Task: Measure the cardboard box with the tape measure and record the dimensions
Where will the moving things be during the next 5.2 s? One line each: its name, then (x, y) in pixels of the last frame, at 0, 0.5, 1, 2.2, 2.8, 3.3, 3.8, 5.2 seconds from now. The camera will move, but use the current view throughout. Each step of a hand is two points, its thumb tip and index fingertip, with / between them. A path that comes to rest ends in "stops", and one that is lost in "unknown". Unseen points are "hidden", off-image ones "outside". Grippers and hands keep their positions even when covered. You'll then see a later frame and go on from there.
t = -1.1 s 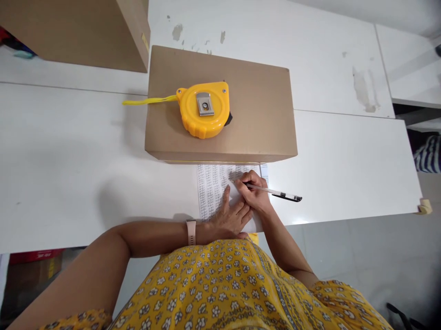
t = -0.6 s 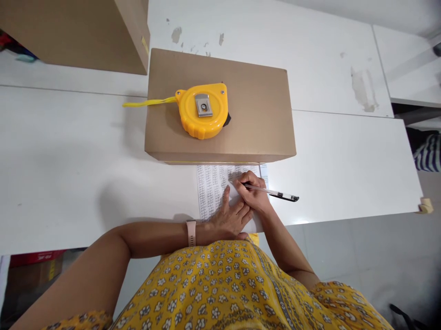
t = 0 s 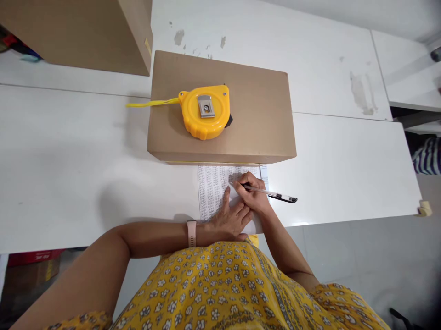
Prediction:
black and clear pen: (267, 192) (269, 192) (269, 192) (269, 192) (270, 190) (271, 190) (271, 191) (285, 193)
right hand: (236, 183)/(243, 189) (237, 182)/(244, 189) (237, 182)/(244, 190) (238, 182)/(245, 188) (239, 181)/(246, 188) (238, 182)/(246, 188) (239, 181)/(246, 188) (255, 173)/(258, 181)

